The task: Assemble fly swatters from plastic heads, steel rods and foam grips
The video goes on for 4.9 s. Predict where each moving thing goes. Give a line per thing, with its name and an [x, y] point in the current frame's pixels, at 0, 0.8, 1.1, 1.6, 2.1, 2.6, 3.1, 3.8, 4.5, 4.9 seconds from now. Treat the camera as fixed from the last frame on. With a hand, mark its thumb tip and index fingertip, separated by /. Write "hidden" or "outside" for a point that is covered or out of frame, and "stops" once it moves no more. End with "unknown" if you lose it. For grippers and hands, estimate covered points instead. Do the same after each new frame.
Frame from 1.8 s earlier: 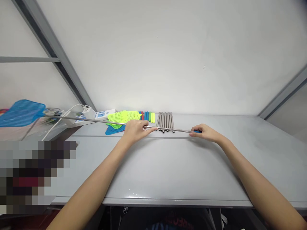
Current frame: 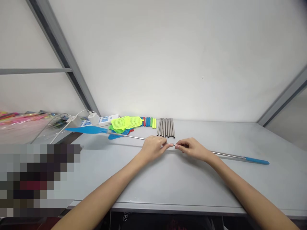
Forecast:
blue fly swatter with telescopic steel rod and blue grip: [169, 144] [197, 149] [207, 154] [210, 154] [209, 149] [210, 152] [212, 155] [215, 156] stops
left hand: [171, 145]/[164, 147] [156, 136]/[149, 139] [171, 148]/[165, 152] [166, 146]/[159, 152] [169, 146]/[162, 151] [171, 148]/[163, 152] [174, 151]/[165, 154] [171, 149]/[165, 152] [168, 147]/[165, 152] [168, 147]/[164, 152]
right hand: [177, 146]/[178, 153] [181, 143]/[188, 150] [178, 149]/[183, 155] [179, 148]/[182, 154] [182, 146]/[187, 151] [180, 147]/[186, 154] [180, 149]/[184, 157] [179, 154]/[181, 155] [178, 152]/[184, 153] [178, 150]/[185, 154]

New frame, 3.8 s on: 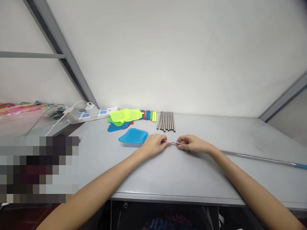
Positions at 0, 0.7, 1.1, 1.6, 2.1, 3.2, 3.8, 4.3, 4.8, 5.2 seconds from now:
blue fly swatter with telescopic steel rod and blue grip: [216, 150] [215, 150] [215, 149] [218, 152] [222, 154] [220, 151] [205, 145] [215, 147] [211, 147] [215, 143]
left hand: [171, 143]/[165, 145] [168, 141]/[164, 145] [168, 140]/[164, 145] [171, 143]/[170, 147] [172, 141]/[170, 143] [171, 141]/[170, 144] [161, 137]/[159, 143] [168, 140]/[169, 144] [170, 139]/[169, 141] [146, 117]/[143, 115]
right hand: [179, 147]/[180, 148] [178, 145]/[184, 146] [178, 143]/[184, 147] [178, 145]/[186, 152] [180, 144]/[181, 146] [182, 146]/[183, 145] [181, 142]/[186, 146] [185, 142]/[191, 149] [185, 145]/[188, 145] [186, 140]/[190, 141]

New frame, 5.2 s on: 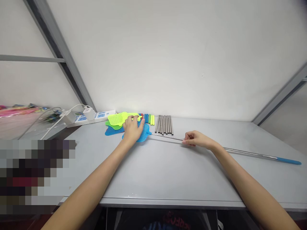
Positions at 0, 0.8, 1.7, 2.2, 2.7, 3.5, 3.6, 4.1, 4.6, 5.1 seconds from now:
blue fly swatter with telescopic steel rod and blue grip: [212, 146] [210, 144] [217, 147] [218, 148] [221, 150] [217, 146] [212, 145] [214, 148] [209, 147] [212, 147]
left hand: [145, 120]/[141, 118] [139, 121]/[136, 121] [144, 124]/[141, 124] [147, 126]/[143, 125] [148, 127]/[144, 124] [166, 139]/[164, 143] [164, 139]/[163, 144] [166, 143]/[164, 148] [164, 145]/[164, 149] [168, 145]/[166, 149]
right hand: [184, 143]/[188, 144] [183, 139]/[189, 145] [183, 140]/[188, 147] [180, 142]/[183, 147] [179, 142]/[183, 149] [181, 141]/[186, 147] [180, 140]/[186, 146] [179, 142]/[183, 151] [177, 144]/[183, 149] [176, 144]/[175, 150]

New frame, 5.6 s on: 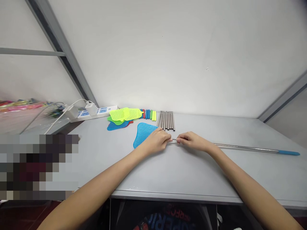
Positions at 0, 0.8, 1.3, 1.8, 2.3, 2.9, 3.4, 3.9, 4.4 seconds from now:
blue fly swatter with telescopic steel rod and blue grip: [216, 144] [222, 149] [227, 149] [222, 150] stops
left hand: [171, 140]/[166, 144] [174, 144]/[169, 147] [170, 142]/[164, 142] [169, 144]/[163, 147] [172, 146]/[167, 149] [172, 147]/[169, 144] [171, 145]/[168, 148] stops
right hand: [178, 140]/[180, 146] [175, 142]/[178, 150] [178, 143]/[179, 148] [175, 144]/[178, 151] [175, 145]/[178, 152] [178, 146]/[180, 151] [178, 147]/[185, 152] [178, 148]/[185, 151] [175, 148]/[182, 153]

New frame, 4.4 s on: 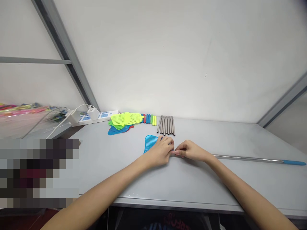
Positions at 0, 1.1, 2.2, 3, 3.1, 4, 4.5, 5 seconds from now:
blue fly swatter with telescopic steel rod and blue grip: [225, 157] [220, 155] [227, 159] [217, 153] [217, 153] [192, 143] [195, 145] [202, 151]
left hand: [174, 152]/[171, 155] [166, 148]/[169, 151] [171, 150]/[169, 152] [165, 144]/[165, 146] [166, 144]/[164, 146] [164, 140]/[161, 144] [161, 142]/[163, 146] [164, 146]/[164, 149]
right hand: [176, 153]/[183, 158] [176, 150]/[181, 157] [175, 150]/[176, 158] [184, 148]/[189, 155] [183, 148]/[188, 155] [184, 143]/[186, 147] [184, 142]/[188, 148] [185, 147]/[191, 153]

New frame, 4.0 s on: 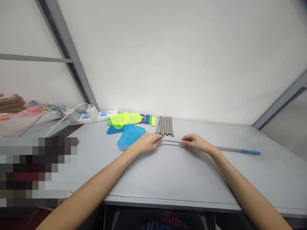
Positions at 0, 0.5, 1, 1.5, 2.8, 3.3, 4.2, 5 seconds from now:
blue fly swatter with telescopic steel rod and blue grip: [189, 143] [192, 145] [199, 150] [190, 150] [186, 147] [188, 152] [190, 153] [182, 154]
left hand: [162, 140]/[159, 144] [160, 142]/[161, 146] [163, 145]/[162, 149] [169, 149]/[163, 151] [171, 146]/[165, 149] [171, 152]/[168, 154] [171, 152]/[165, 157] [170, 154]/[165, 158]
right hand: [182, 142]/[184, 147] [181, 142]/[186, 148] [182, 147]/[188, 153] [176, 147]/[178, 153] [178, 146]/[178, 151] [179, 151]/[187, 155] [174, 152]/[177, 158] [173, 152]/[175, 160]

